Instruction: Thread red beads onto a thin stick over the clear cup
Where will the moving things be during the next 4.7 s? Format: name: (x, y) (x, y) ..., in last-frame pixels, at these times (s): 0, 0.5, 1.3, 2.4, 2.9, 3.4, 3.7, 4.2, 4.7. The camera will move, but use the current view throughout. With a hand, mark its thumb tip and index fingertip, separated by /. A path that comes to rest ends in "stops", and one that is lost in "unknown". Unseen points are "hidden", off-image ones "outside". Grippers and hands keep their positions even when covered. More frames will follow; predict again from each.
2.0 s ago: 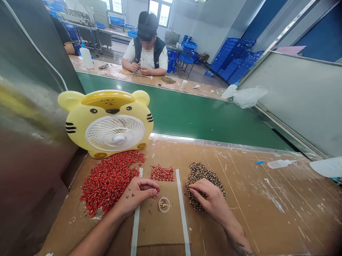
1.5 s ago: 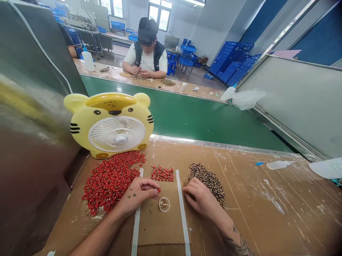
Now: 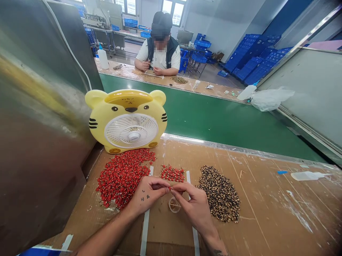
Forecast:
thin wooden stick: (175, 206) (175, 206) (175, 206) (174, 205) (175, 202) (180, 197) (178, 186) (177, 187) (178, 203)
red bead: hidden hidden hidden (162, 175) (165, 184) (168, 187) stops
left hand: (169, 190)/(172, 189) (169, 186)/(172, 180) (146, 173)/(149, 177) (160, 175)/(162, 174) (166, 185)/(166, 181) (169, 190)/(168, 187) stops
right hand: (174, 190)/(172, 192) (174, 186)/(172, 187) (185, 182)/(183, 185) (176, 203)/(177, 206) (177, 199)/(182, 208) (186, 194)/(188, 201) (186, 184)/(188, 193) (185, 185)/(188, 193) (185, 196)/(187, 201)

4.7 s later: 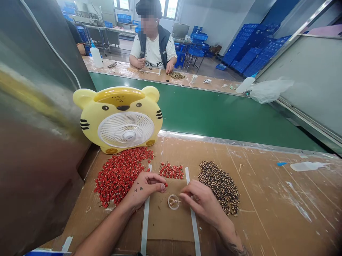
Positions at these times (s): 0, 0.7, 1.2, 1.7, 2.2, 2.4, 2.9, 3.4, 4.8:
red bead: (166, 185) (165, 185) (167, 187) (167, 187) (167, 186) (167, 185) (167, 186) (177, 166) hidden
small black and gold piece: hidden hidden (184, 190) (169, 187) hidden hidden hidden hidden hidden
left hand: (166, 187)/(166, 185) (166, 185)/(166, 184) (168, 188)/(167, 186) (167, 189)/(168, 187) (167, 188)/(169, 186) (166, 187)/(168, 185) (166, 188)/(168, 187) (149, 165)/(155, 162) (161, 180)/(161, 176)
right hand: (183, 192)/(185, 198) (203, 192)/(201, 199) (189, 192)/(184, 195) (172, 189)/(170, 192) (171, 189)/(167, 190) (172, 187)/(168, 187) (171, 187)/(168, 189) (180, 167)/(178, 167) (177, 200)/(178, 204)

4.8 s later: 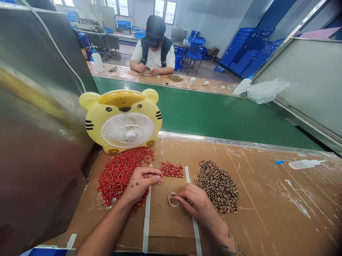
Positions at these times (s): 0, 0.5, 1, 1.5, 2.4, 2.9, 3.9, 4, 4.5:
thin wooden stick: (174, 198) (173, 196) (172, 197) (178, 183) (174, 183) (172, 198) (174, 183) (174, 185) (174, 196)
red bead: (161, 176) (164, 181) (165, 182) (166, 182) (167, 184) stops
left hand: (161, 178)/(162, 174) (165, 182)/(166, 180) (166, 183)/(166, 181) (167, 184)/(167, 181) (169, 185)/(169, 183) stops
right hand: (177, 197)/(179, 201) (175, 193)/(178, 201) (175, 195)/(179, 204) (185, 180)/(187, 189) (180, 179)/(182, 188) (174, 194)/(179, 203) (180, 179)/(182, 188) unknown

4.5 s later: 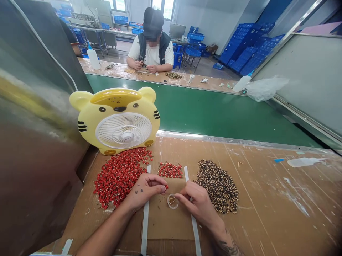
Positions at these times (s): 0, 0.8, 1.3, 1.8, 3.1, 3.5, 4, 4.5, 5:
small black and gold piece: hidden hidden (179, 185) (169, 184) (166, 183) hidden hidden hidden hidden
left hand: (168, 189)/(167, 186) (167, 189)/(167, 186) (168, 187)/(168, 184) (166, 186)/(168, 185) (164, 185)/(165, 185) (164, 182)/(166, 182) (159, 170)/(165, 169) (147, 164)/(151, 165) (146, 165)/(148, 170)
right hand: (178, 193)/(184, 201) (200, 197)/(200, 206) (180, 187)/(179, 188) (170, 186)/(169, 187) (167, 186)/(164, 188) (178, 182)/(174, 180) (185, 191)/(182, 192) (179, 198)/(178, 202) (177, 200)/(176, 203)

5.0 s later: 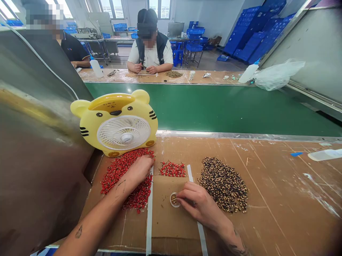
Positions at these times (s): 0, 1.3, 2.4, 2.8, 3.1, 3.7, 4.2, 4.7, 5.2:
thin wooden stick: (176, 198) (175, 200) (174, 186) (177, 198) stops
small black and gold piece: hidden hidden hidden hidden hidden hidden (197, 174) (183, 183) (169, 185)
left hand: (148, 165)/(151, 170) (162, 184)/(163, 181) (166, 188)/(168, 186) (166, 189)/(166, 185) (165, 188)/(166, 186) (165, 187)/(165, 184) (166, 189)/(167, 187) (166, 188)/(166, 185) (167, 189)/(170, 186)
right hand: (179, 199)/(178, 202) (179, 196)/(185, 204) (180, 184)/(180, 190) (182, 194)/(186, 202) (185, 196)/(186, 198) (199, 178)/(197, 184) (200, 177)/(196, 177) (186, 185)/(185, 179) (175, 186)/(169, 174)

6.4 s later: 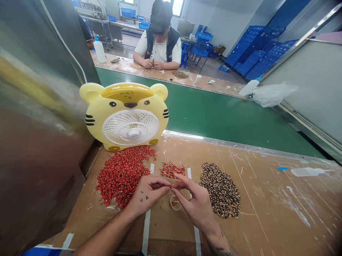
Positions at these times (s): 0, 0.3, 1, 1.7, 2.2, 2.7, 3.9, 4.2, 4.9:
thin wooden stick: (176, 201) (176, 201) (176, 201) (177, 202) (175, 202) (174, 203) (176, 186) (181, 187) (180, 203)
red bead: hidden hidden hidden hidden hidden (168, 179) (169, 186) stops
left hand: (170, 188)/(172, 188) (169, 188)/(171, 188) (162, 175)/(167, 175) (148, 158)/(150, 161) (156, 160)/(157, 165) (167, 181)/(170, 181) (171, 187)/(170, 185) stops
right hand: (175, 188)/(173, 175) (175, 188)/(174, 179) (188, 179)/(186, 171) (186, 204)/(186, 205) (182, 203)/(181, 207) (181, 199)/(182, 207) (184, 185)/(184, 192) (190, 185)/(190, 193) (201, 184)/(197, 183)

